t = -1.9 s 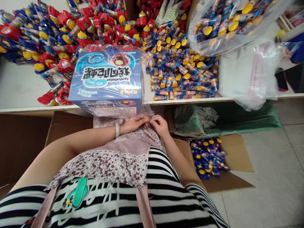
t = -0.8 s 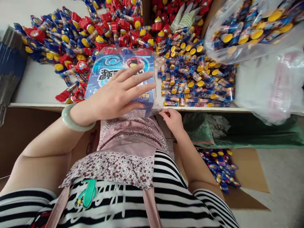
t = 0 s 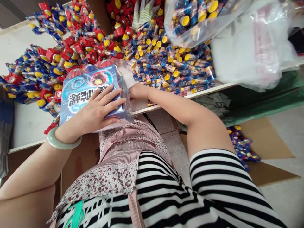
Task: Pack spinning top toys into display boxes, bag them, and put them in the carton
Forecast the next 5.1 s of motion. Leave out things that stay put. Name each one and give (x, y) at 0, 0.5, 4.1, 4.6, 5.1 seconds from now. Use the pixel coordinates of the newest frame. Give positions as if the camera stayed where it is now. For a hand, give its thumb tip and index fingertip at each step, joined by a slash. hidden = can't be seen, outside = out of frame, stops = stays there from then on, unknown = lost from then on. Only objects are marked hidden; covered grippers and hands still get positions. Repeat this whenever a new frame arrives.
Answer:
bagged blue display box of toys: (94, 98) (95, 97) (110, 85) (110, 85) (123, 86)
open brown carton: (33, 165) (33, 165) (30, 184) (43, 188) outside
left hand: (121, 118)/(126, 100) (120, 118)/(125, 97) (71, 177)/(75, 175) (86, 181)/(90, 177) (59, 150)/(62, 145)
right hand: (129, 100)/(129, 98) (136, 94)/(136, 96) unknown

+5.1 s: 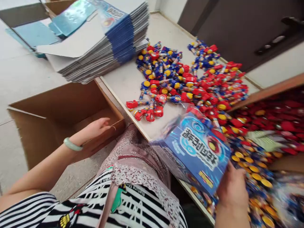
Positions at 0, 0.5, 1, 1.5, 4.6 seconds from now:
bagged blue display box of toys: (195, 151) (193, 146) (174, 109) (74, 119) (115, 123)
open brown carton: (64, 127) (69, 120) stops
blue and white folding display box: (90, 28) (90, 28) (90, 28) (90, 28) outside
left hand: (118, 124)/(120, 119) (195, 128)/(183, 125) (144, 97)/(147, 101) (68, 103)/(68, 103) outside
right hand: (237, 160)/(214, 150) (219, 157)/(220, 149) (183, 145)/(198, 123) (102, 122)/(101, 121) (140, 103)/(133, 102)

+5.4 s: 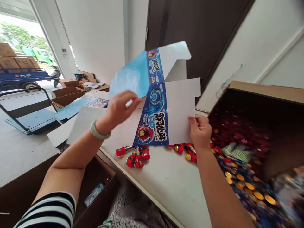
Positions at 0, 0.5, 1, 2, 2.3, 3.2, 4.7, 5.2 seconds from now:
blue and white folding display box: (154, 98) (216, 141) (251, 174) (207, 195) (213, 201) (197, 188) (190, 162) (182, 167)
right hand: (189, 115)/(188, 118) (301, 169)/(272, 154) (278, 182)/(256, 178) (212, 194)/(204, 185) (248, 188)/(231, 178) (193, 170)/(201, 150) (206, 220)/(205, 224) outside

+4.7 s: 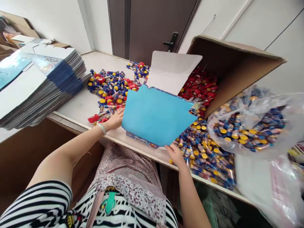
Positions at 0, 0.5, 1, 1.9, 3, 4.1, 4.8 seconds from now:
blue and white folding display box: (159, 111) (152, 115) (154, 111) (151, 118) stops
red spinning top toy: hidden hidden hidden hidden (121, 97) (149, 110) (147, 109)
red spinning top toy: (113, 121) (113, 121) (113, 121) (113, 121) (113, 121) (129, 100) (139, 107)
right hand: (167, 145)/(167, 148) (182, 142)/(169, 148) (172, 125)/(169, 121) unknown

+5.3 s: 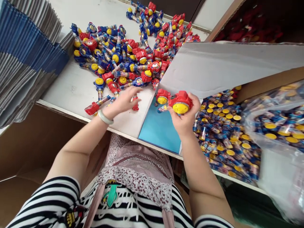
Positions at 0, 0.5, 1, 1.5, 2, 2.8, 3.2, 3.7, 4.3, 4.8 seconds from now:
red spinning top toy: (179, 104) (165, 111) (160, 111) stops
red spinning top toy: (135, 103) (137, 103) (130, 103) (165, 123) (156, 123) (158, 125) stops
red spinning top toy: (93, 108) (93, 108) (93, 108) (95, 105) (96, 105) (159, 145) (151, 139) (154, 141) stops
blue spinning top toy: (99, 84) (99, 84) (99, 84) (99, 84) (99, 84) (98, 82) (90, 79) (176, 106) (191, 106) (186, 107)
left hand: (142, 104)/(146, 97) (137, 110)/(141, 104) (129, 95)/(135, 101) (100, 106)/(96, 101) (101, 105)/(96, 102) (110, 90)/(105, 84) (97, 86)/(93, 83) (159, 113)/(162, 107) (135, 91)/(134, 82) (132, 87)/(131, 85)
right hand: (163, 109)/(182, 93) (159, 114)/(170, 103) (146, 123)/(156, 103) (158, 126)/(174, 115) (153, 128)/(159, 115) (154, 142)/(164, 138) (153, 143)/(152, 132) (162, 115)/(189, 89) (183, 107)/(198, 97) (179, 108)/(189, 98)

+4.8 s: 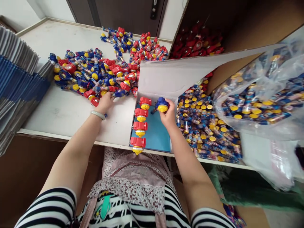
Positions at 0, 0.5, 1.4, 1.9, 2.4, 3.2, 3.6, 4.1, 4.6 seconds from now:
blue spinning top toy: (117, 94) (118, 89) (152, 91) (173, 109) (169, 108) stops
blue spinning top toy: hidden hidden hidden hidden hidden hidden (102, 73) (187, 105) (162, 119)
blue spinning top toy: hidden hidden hidden hidden hidden hidden hidden (74, 74) (68, 78)
left hand: (114, 98)/(113, 96) (115, 98)/(118, 99) (145, 104)/(143, 107) (158, 107)/(163, 104) (160, 107)/(163, 106) unknown
right hand: (158, 108)/(163, 98) (156, 105)/(162, 95) (151, 107)/(166, 77) (173, 113)/(173, 103) (168, 112)/(169, 100) (159, 116)/(153, 110) (126, 99)/(127, 80) (170, 109)/(193, 92) (159, 121)/(162, 112)

